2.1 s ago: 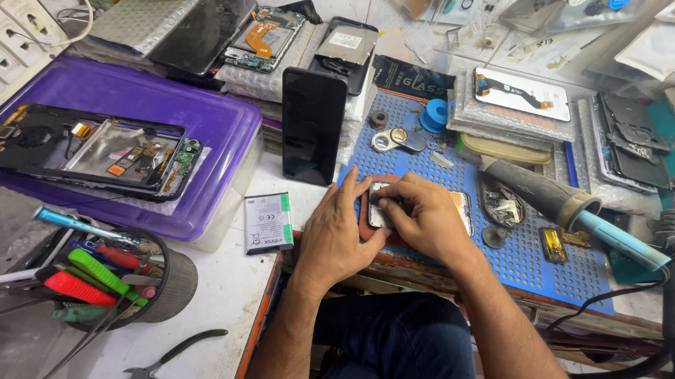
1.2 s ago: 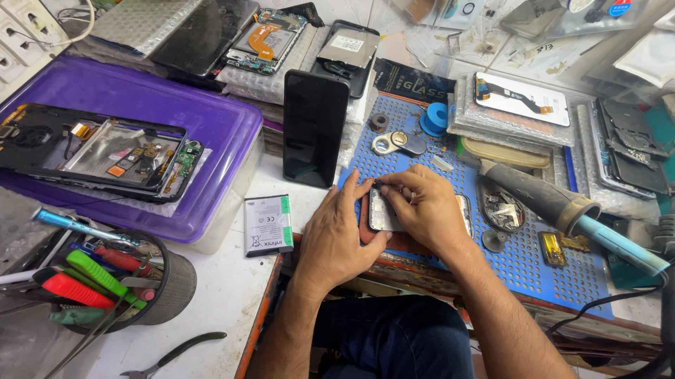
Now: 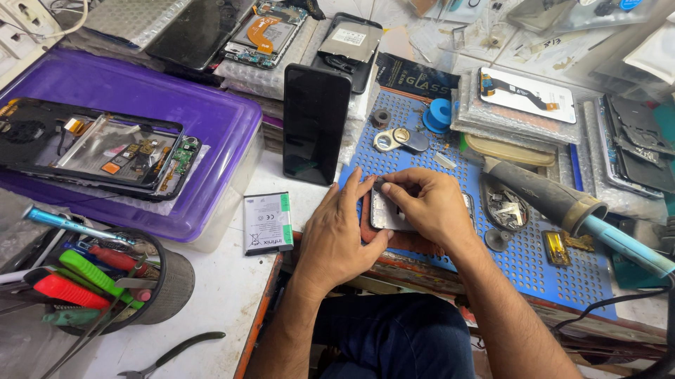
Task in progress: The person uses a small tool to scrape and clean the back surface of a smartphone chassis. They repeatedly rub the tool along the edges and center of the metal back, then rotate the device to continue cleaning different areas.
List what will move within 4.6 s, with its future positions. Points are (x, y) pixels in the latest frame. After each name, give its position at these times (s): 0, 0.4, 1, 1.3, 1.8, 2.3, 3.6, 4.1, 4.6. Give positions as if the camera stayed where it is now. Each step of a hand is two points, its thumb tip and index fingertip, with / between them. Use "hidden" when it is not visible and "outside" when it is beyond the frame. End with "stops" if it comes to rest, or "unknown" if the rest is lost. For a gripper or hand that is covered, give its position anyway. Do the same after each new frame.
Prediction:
small black scraping tool: (380, 184) (379, 194) (377, 210) (379, 211) (376, 211) (378, 213) (378, 218) (377, 212) (385, 204)
left hand: (388, 233)/(355, 167) (387, 233)/(355, 168) (387, 232)/(356, 168) (386, 231)/(358, 167) (386, 233)/(358, 168) (386, 234)/(356, 168) (385, 234)/(356, 169) (386, 232)/(359, 169) (381, 240)/(372, 182)
right hand: (388, 188)/(390, 181) (389, 199)/(392, 192) (390, 215)/(388, 211) (386, 217)/(384, 214) (385, 216)/(386, 211) (388, 216)/(385, 207) (384, 221)/(382, 215) (385, 219)/(383, 214) (390, 207)/(387, 202)

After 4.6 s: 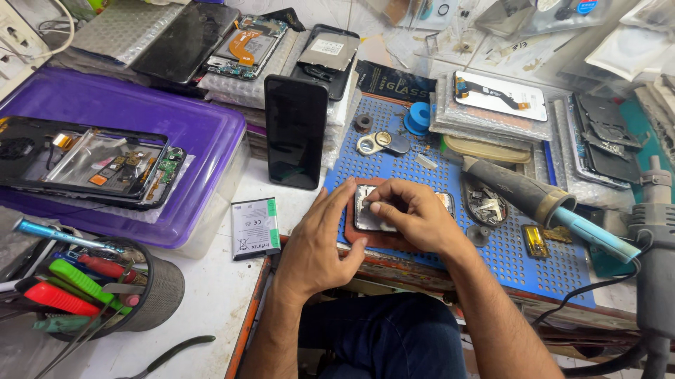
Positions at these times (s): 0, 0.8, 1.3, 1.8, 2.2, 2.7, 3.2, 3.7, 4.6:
small black scraping tool: (367, 204) (371, 192) (370, 193) (370, 193) (369, 192) (372, 195) (371, 195) (368, 203) (364, 220)
left hand: (363, 238)/(351, 182) (359, 226)/(362, 222) (361, 220)/(360, 220) (360, 219)/(369, 202) (357, 225)/(367, 217) (367, 223)/(361, 220) (363, 219)/(359, 220) (341, 214)/(342, 226) (376, 233)/(345, 162)
right hand: (372, 207)/(370, 202) (378, 196)/(375, 190) (378, 197)/(377, 189) (377, 197)/(375, 188) (378, 198)/(375, 188) (380, 198)/(378, 189) (378, 199)/(380, 188) (375, 208)/(376, 199) (372, 222)/(369, 211)

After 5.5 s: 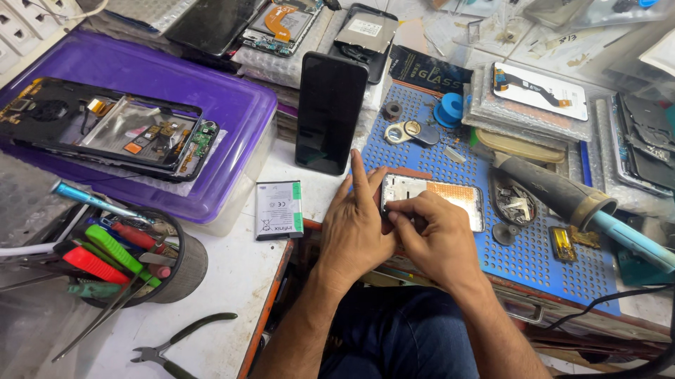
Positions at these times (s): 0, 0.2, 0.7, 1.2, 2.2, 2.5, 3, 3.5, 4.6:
small black scraping tool: (386, 214) (385, 206) (412, 197) (390, 200) (387, 216) (389, 197) (396, 203) (389, 214) (389, 187)
right hand: (393, 214)/(390, 202) (394, 211)/(393, 201) (415, 201)/(418, 184) (396, 207)/(399, 197) (394, 222)/(393, 211) (396, 200)/(398, 191) (404, 206)/(404, 196) (396, 220)/(398, 209) (395, 193)/(395, 184)

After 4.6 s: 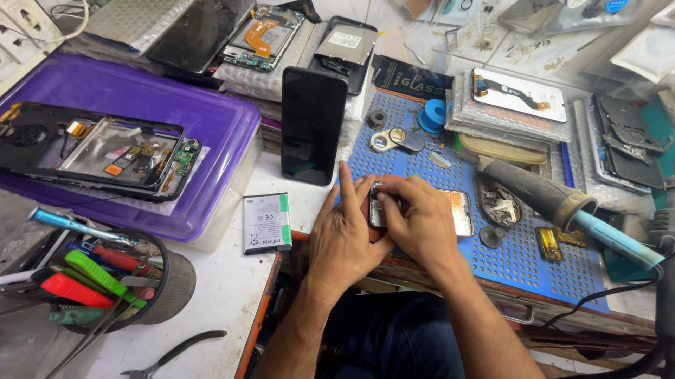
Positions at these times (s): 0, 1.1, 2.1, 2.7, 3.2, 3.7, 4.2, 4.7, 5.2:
smartphone chassis with silver and copper plate: (420, 210) (422, 211) (422, 211) (426, 217) (422, 232) (406, 257) stops
small black scraping tool: (376, 193) (379, 195) (378, 194) (433, 177) (436, 195) (439, 215) (386, 198) stops
left hand: (398, 233)/(337, 163) (401, 235)/(340, 161) (402, 237)/(341, 163) (402, 242)/(362, 171) (390, 237)/(413, 214) (365, 243)/(431, 255) (364, 242)/(425, 258) stops
right hand: (381, 199)/(381, 190) (385, 198)/(386, 188) (388, 200)/(389, 192) (441, 185)/(434, 176) (445, 208)/(427, 211) (443, 225)/(434, 203) (394, 201)/(397, 196) (393, 199)/(395, 190) (390, 202)/(393, 192)

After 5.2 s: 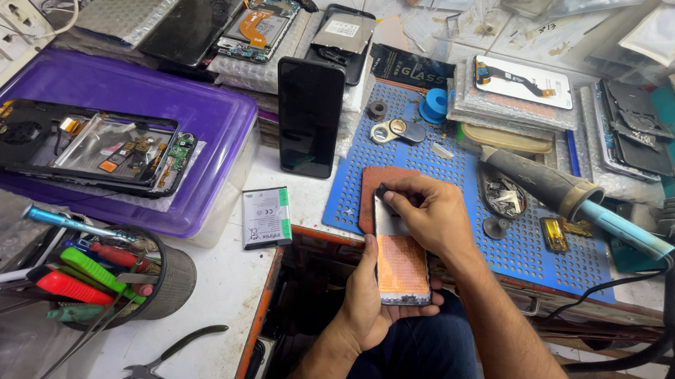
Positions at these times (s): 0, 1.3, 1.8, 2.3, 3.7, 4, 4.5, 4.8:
small black scraping tool: (382, 192) (382, 193) (383, 197) (383, 201) (381, 224) (383, 235) (381, 211) (384, 211)
right hand: (387, 196)/(389, 185) (390, 198)/(394, 191) (387, 197)/(387, 187) (394, 207)/(394, 196) (390, 228)/(390, 216) (384, 232)/(383, 218) (388, 220)/(389, 209) (391, 223)/(395, 207)

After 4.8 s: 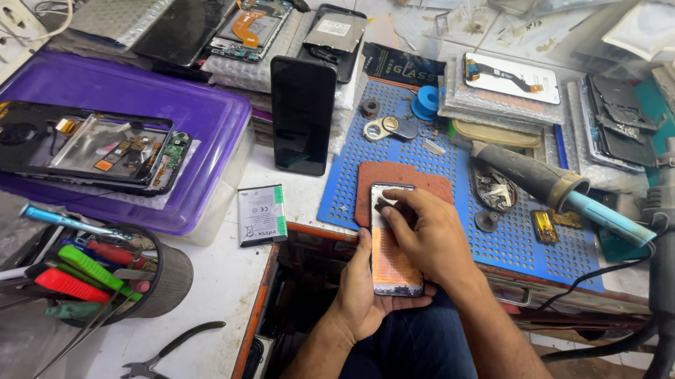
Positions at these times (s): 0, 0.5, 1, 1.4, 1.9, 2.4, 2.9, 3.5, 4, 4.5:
small black scraping tool: (382, 204) (381, 208) (381, 216) (382, 217) (380, 222) (381, 208) (378, 208) (379, 217) (379, 235) (379, 224)
right hand: (388, 215)/(392, 200) (389, 213)/(391, 205) (387, 220)/(387, 211) (386, 222)/(387, 211) (387, 230)/(386, 220) (387, 213)/(388, 200) (385, 215)/(386, 204) (389, 227)/(390, 217) (383, 232)/(383, 222) (388, 233)/(389, 223)

